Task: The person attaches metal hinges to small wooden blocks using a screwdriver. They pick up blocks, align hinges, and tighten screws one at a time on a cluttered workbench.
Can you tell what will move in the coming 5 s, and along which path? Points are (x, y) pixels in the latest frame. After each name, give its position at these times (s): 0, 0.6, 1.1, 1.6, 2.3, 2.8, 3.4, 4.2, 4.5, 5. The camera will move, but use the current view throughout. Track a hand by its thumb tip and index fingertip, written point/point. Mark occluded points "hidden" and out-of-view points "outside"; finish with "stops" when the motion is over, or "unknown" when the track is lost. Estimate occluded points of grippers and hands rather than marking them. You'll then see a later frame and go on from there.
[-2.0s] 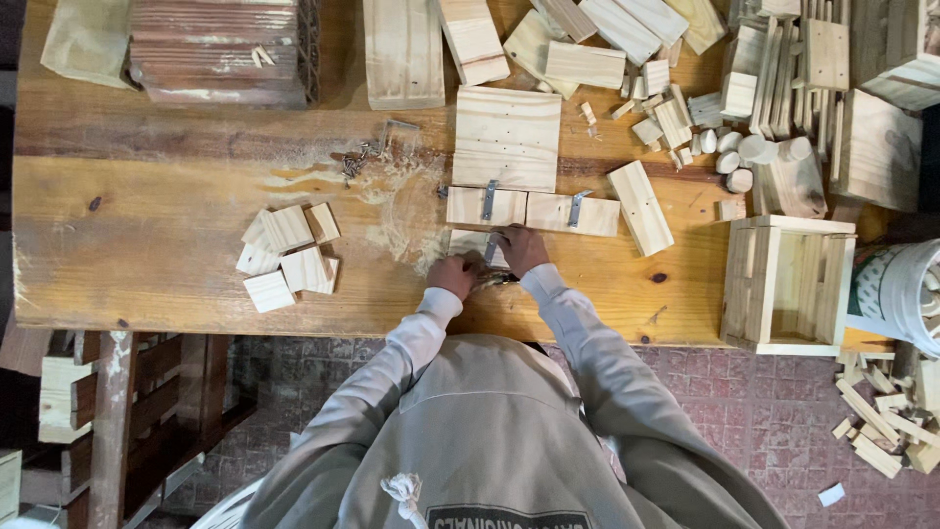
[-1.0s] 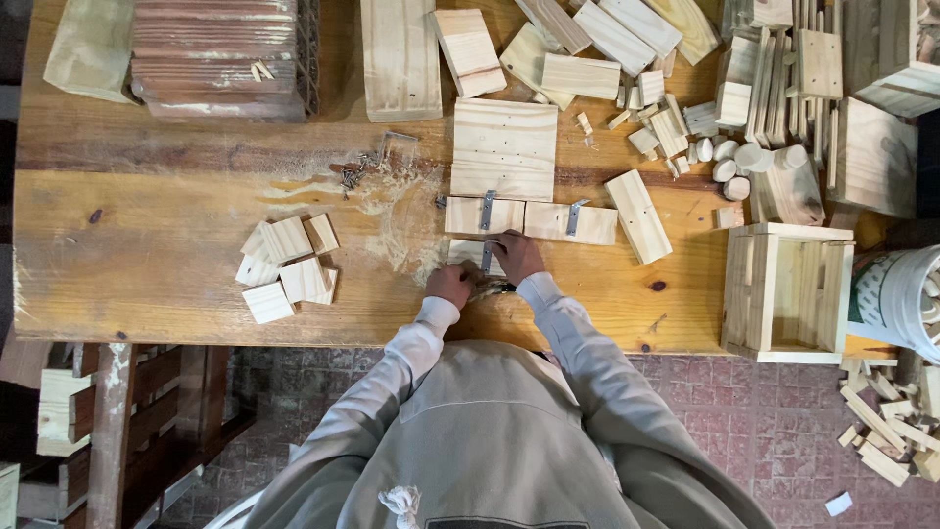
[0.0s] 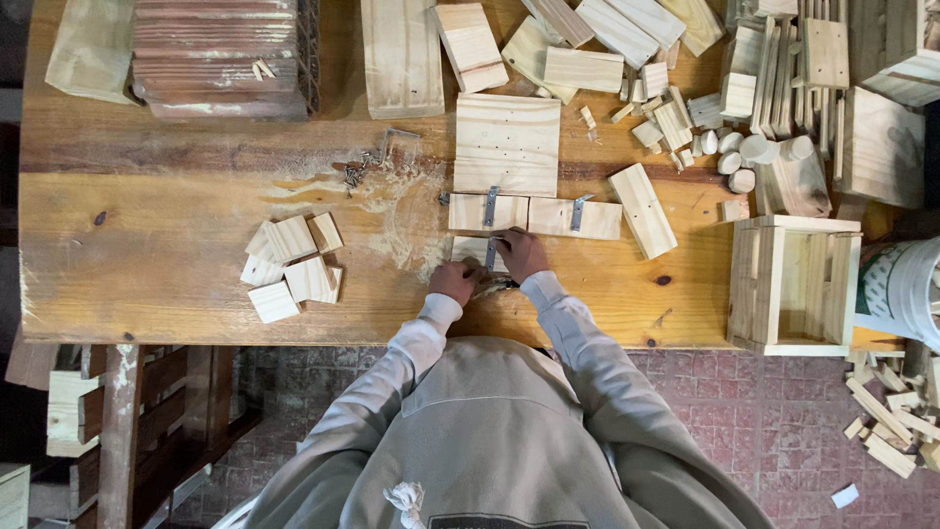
black and yellow screwdriver: (505, 285) (505, 285) (505, 285) (527, 294) (551, 276) (546, 249) (522, 243) (514, 244) (513, 240) (509, 236)
left hand: (481, 269)/(469, 286) (348, 194)/(346, 202) (388, 211)/(384, 215) (480, 247)/(488, 242) (488, 246)/(482, 237) (490, 250)/(487, 241) (494, 250)/(488, 242) (497, 247)/(491, 235) (505, 243)/(500, 230) (506, 246)/(504, 234)
right hand: (498, 240)/(494, 235) (518, 260)/(521, 244) (523, 301)/(524, 278) (540, 303)/(540, 287) (560, 288)/(561, 272) (560, 257)/(557, 242) (530, 244)/(521, 233) (498, 240)/(525, 243) (508, 235)/(528, 237) (505, 246)/(509, 240)

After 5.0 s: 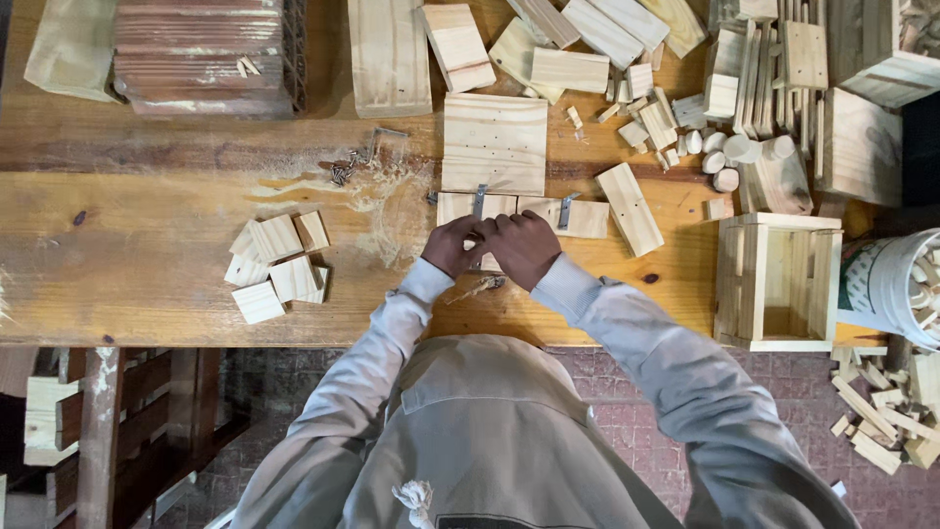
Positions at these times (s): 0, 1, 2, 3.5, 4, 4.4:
left hand: (490, 244)/(488, 232) (483, 248)/(470, 245) (476, 249)/(471, 249) (481, 252)/(480, 242) stops
right hand: (489, 243)/(492, 236) (504, 235)/(502, 227) (491, 244)/(496, 252) (509, 244)/(500, 242) (508, 247)/(512, 248) (493, 248)/(496, 256)

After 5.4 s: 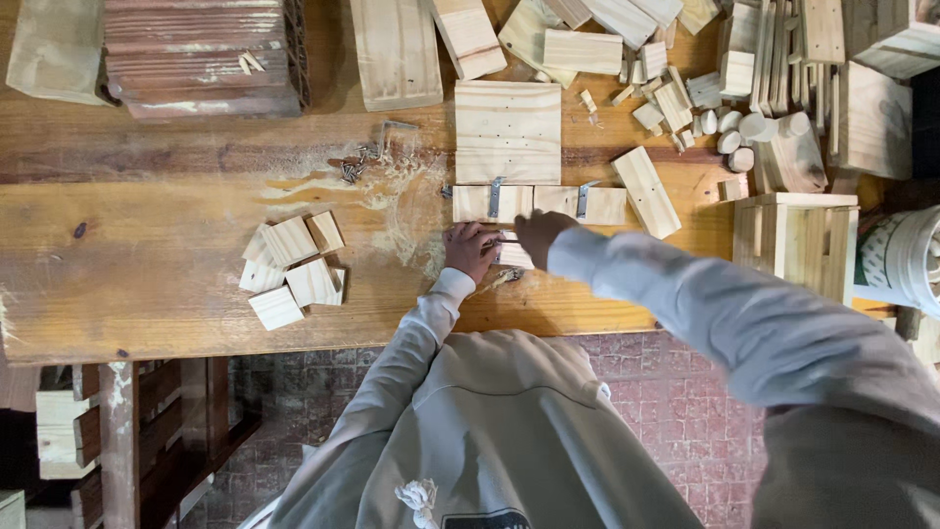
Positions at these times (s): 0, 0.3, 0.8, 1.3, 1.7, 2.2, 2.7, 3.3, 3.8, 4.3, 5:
small wooden block: (498, 250) (490, 248) (495, 251) (499, 251) (486, 248) (488, 246) (498, 251) (497, 254) (490, 261) (463, 231) (458, 215)
metal hinge: (495, 250) hidden hidden hidden hidden hidden hidden (491, 255) (490, 263) (468, 231) (455, 214)
black and yellow screwdriver: (514, 240) (493, 245) (502, 239) (515, 238) (488, 246) (492, 240) (509, 239) (519, 264) (522, 279) (524, 238) (499, 225)
left hand: (500, 244)/(496, 241) (493, 247)/(496, 238) (501, 246)/(497, 239) (499, 243)/(493, 241) (486, 249)/(485, 245) (492, 245)/(489, 242) (496, 245)/(491, 241) (501, 276)/(487, 236) (493, 276)/(479, 247) (464, 233)/(457, 216) (446, 219)/(440, 191)
right hand: (528, 242)/(530, 246) (507, 251)/(510, 251) (529, 248)/(519, 241) (516, 249)/(538, 241) (489, 257)/(499, 256) (510, 247)/(514, 254) (511, 242)/(525, 236) (535, 276)/(540, 269) (537, 302)/(539, 283) (532, 247)/(538, 238) (517, 235)/(510, 221)

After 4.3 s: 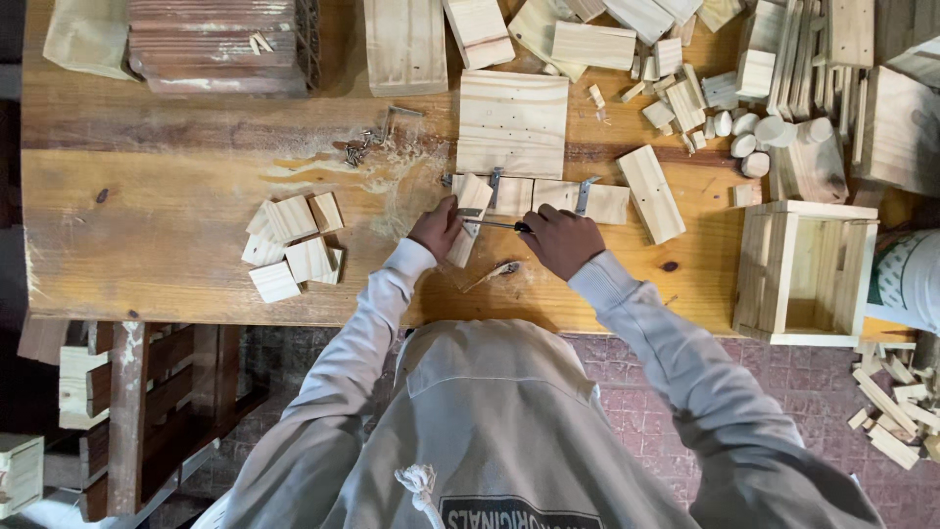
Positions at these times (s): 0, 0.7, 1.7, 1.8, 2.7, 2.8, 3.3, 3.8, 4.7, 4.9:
small wooden block: (464, 217) (461, 202) (467, 210) (468, 211) (501, 251) (496, 249) (483, 245) (494, 242) (478, 251) (480, 257)
metal hinge: (468, 217) (458, 201) (474, 218) (475, 220) (496, 254) (492, 249) (488, 244) (494, 240) hidden hidden
black and yellow screwdriver: (519, 226) (495, 213) (516, 236) (520, 237) (527, 252) (520, 247) (493, 228) (500, 221) hidden hidden
left hand: (464, 219)/(459, 203) (449, 205)/(445, 177) (461, 228)/(460, 193) (463, 231)/(459, 192) (494, 234)/(498, 228) (491, 236)/(495, 230) (473, 229)/(484, 219) (497, 256)/(491, 222) (493, 242)/(488, 231) (494, 242)/(490, 232)
right hand: (526, 236)/(533, 227) (513, 223)/(507, 209) (516, 240)/(529, 241) (517, 238)/(527, 252) (542, 263)/(542, 251) (536, 258)/(539, 250) (504, 236)/(510, 241) (512, 229)/(516, 236) (478, 233)/(485, 238) (475, 229)/(483, 234)

